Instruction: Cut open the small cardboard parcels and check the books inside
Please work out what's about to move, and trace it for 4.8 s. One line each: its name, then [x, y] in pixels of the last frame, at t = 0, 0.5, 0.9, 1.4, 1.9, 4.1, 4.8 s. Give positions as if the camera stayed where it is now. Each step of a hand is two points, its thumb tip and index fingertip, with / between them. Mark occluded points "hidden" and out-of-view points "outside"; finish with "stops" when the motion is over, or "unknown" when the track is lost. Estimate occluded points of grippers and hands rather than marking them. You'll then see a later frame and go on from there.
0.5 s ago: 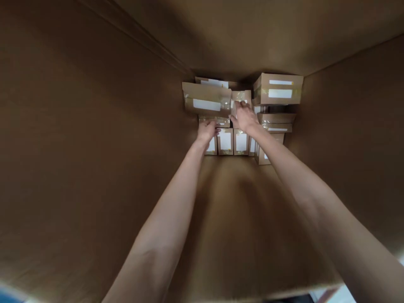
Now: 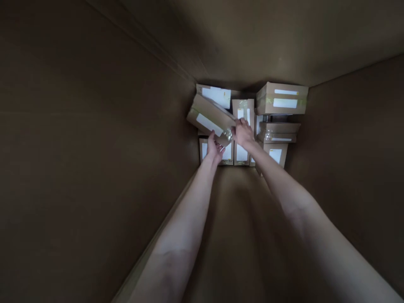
small taped cardboard parcel with white label: [211, 120] [249, 214] hidden outside outside hidden outside
small cardboard parcel with square white label: [274, 157] [274, 157] hidden hidden hidden [272, 157] outside
right hand: [231, 128]/[232, 122] [253, 196]/[259, 178] unknown

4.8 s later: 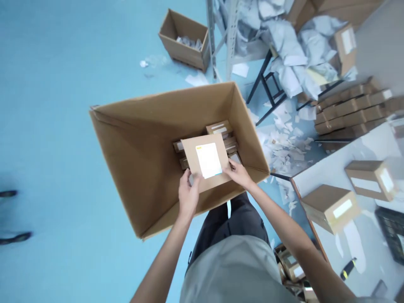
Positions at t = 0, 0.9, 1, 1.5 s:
small cardboard parcel with square white label: [207, 162] [396, 257] [387, 255] [352, 226]
left hand: [200, 175]/[193, 167] [384, 292]/outside [375, 279]/[395, 277] [341, 245]/[349, 243]
right hand: [222, 170]/[222, 160] [390, 278]/[376, 258] [374, 262]/[370, 247] [373, 247]/[355, 232]

